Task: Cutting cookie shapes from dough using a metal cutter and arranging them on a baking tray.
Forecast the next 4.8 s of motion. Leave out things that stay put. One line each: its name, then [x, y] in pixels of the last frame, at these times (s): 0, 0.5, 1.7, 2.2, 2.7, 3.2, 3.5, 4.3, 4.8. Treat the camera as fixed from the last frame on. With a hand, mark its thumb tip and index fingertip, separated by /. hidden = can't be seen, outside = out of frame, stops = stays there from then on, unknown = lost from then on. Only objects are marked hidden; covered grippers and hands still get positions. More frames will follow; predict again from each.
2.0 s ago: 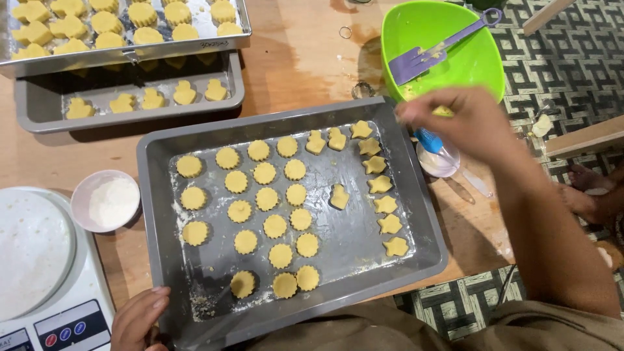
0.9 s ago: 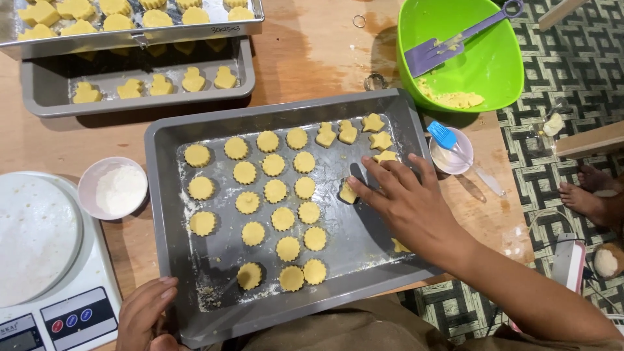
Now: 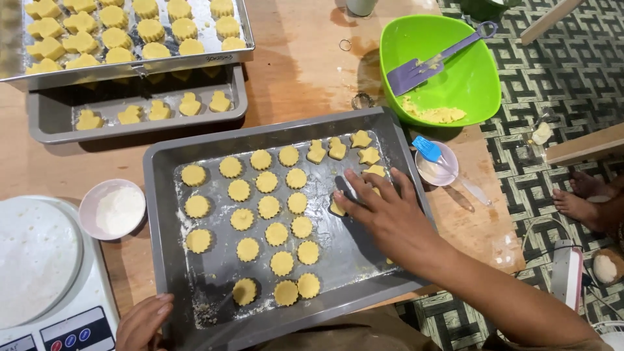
left hand: [171, 343]/[170, 302] outside/[164, 305] [154, 349]/[167, 308] [157, 348]/[170, 306] [157, 348]/[170, 306] outside/[168, 307] [159, 349]/[171, 307] [160, 350]/[170, 310] [162, 342]/[173, 305]
right hand: [388, 220]/[337, 196] [339, 223]/[337, 185] [337, 249]/[331, 195] [339, 252]/[330, 198] [343, 251]/[331, 201] [348, 236]/[337, 185] [345, 236]/[334, 185] [340, 243]/[329, 192] [344, 256]/[333, 206]

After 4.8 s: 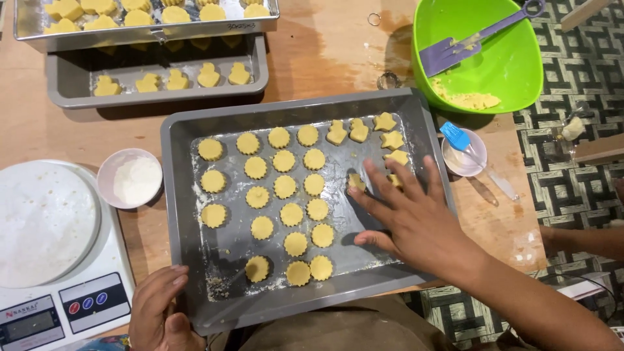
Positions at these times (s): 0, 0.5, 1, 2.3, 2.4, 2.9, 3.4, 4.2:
left hand: [175, 312]/[186, 277] [172, 314]/[183, 278] [173, 311]/[183, 277] [173, 312]/[183, 277] [174, 311]/[183, 278] [176, 313]/[182, 279] [174, 312]/[183, 279] [159, 323]/[175, 279]
right hand: [358, 241]/[350, 189] [364, 230]/[352, 177] [361, 239]/[355, 183] [353, 238]/[346, 176] [352, 246]/[348, 175] [356, 241]/[362, 164] [359, 232]/[364, 161] [422, 245]/[428, 200]

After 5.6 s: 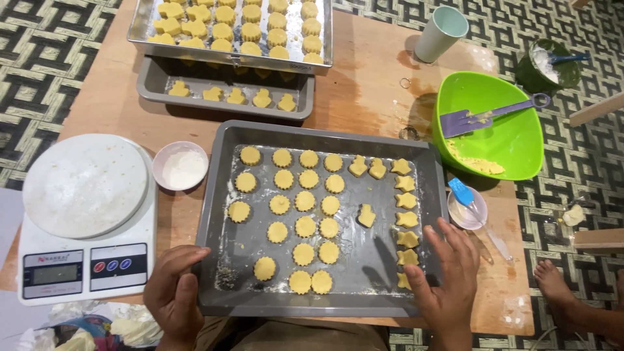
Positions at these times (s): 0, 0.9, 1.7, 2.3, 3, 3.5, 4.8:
right hand: [410, 265]/[429, 231] [413, 262]/[433, 233] [414, 262]/[434, 235] [388, 255]/[391, 212] [369, 233]/[375, 212] [370, 232]/[376, 216] [385, 224]/[394, 239]

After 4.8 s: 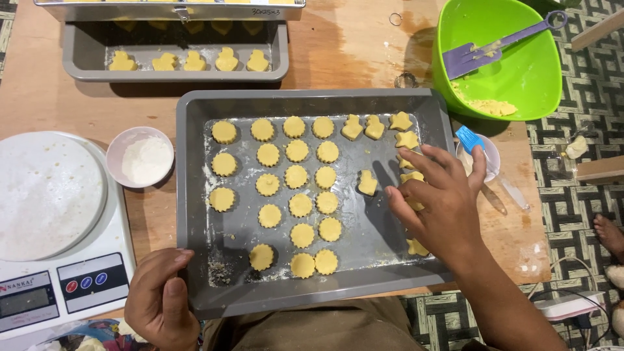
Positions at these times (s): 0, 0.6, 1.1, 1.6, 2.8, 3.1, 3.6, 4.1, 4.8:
right hand: [389, 190]/[401, 205] [373, 204]/[375, 181] [361, 220]/[364, 164] [358, 240]/[358, 174] [362, 239]/[363, 192] [362, 238]/[362, 191] [366, 224]/[380, 156] [361, 231]/[368, 164] [363, 226]/[366, 166]

